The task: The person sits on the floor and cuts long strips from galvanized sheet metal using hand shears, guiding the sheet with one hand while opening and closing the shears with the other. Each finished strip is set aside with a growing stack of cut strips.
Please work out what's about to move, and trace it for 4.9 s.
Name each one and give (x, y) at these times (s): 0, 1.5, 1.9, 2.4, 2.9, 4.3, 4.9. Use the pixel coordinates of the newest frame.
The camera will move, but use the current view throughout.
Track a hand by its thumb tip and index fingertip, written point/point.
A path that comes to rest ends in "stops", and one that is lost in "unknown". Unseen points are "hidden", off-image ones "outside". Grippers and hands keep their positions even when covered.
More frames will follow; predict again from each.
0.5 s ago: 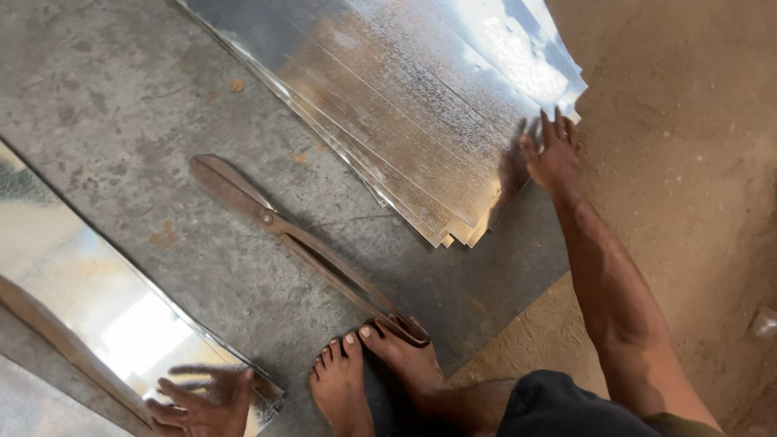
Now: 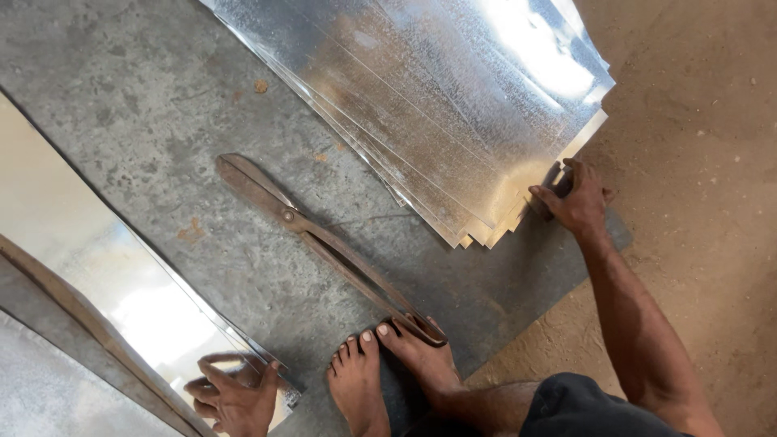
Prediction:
large rusty hand shears: (303, 227) (303, 227) (303, 227) (303, 227) hidden (406, 263) (415, 269)
galvanized metal sheet with scribed lines: (431, 103) (436, 109) (436, 148) (399, 164) (330, 167) (359, 158) (353, 158)
left hand: (281, 367)/(200, 360) (224, 350)/(190, 362) (305, 325)/(297, 306) (376, 272)/(383, 264) (340, 286)/(343, 286) (347, 238)/(337, 225) (341, 231)/(338, 224)
right hand: (534, 190)/(567, 163) (474, 251)/(482, 224) (563, 225)/(566, 222) (501, 277)/(499, 286) (409, 323)/(416, 295) (460, 367)/(454, 352) (504, 374)/(504, 364)

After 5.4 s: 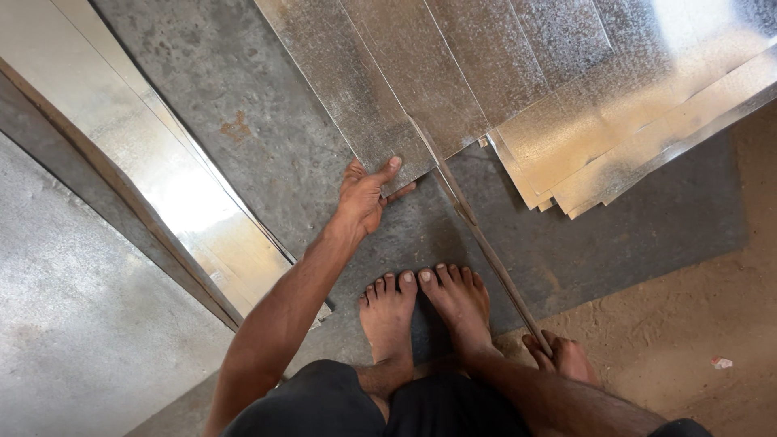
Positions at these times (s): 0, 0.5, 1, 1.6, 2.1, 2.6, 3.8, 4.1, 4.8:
large rusty hand shears: (470, 221) (471, 221) (466, 215) (447, 200) (425, 164) (429, 169) (396, 131) (429, 182) (432, 180)
galvanized metal sheet with scribed lines: (437, 67) (445, 87) (445, 89) (452, 102) (453, 111) (453, 102) (436, 87) (448, 116) (458, 104)
left hand: (397, 160)/(391, 148) (425, 212)/(423, 203) (441, 257)/(445, 244) (425, 233)/(427, 224) (426, 239)/(431, 232) (427, 240)/(429, 235) (228, 251)/(268, 246) (326, 293)/(394, 303) (411, 218)/(409, 203)
right hand: (527, 341)/(537, 354) (526, 333)/(536, 343) (526, 329)/(527, 319) (525, 343)/(522, 307) (520, 305)/(503, 270) (522, 316)/(519, 295) (463, 243)/(473, 226) (507, 301)/(521, 300) (518, 297)/(520, 290)

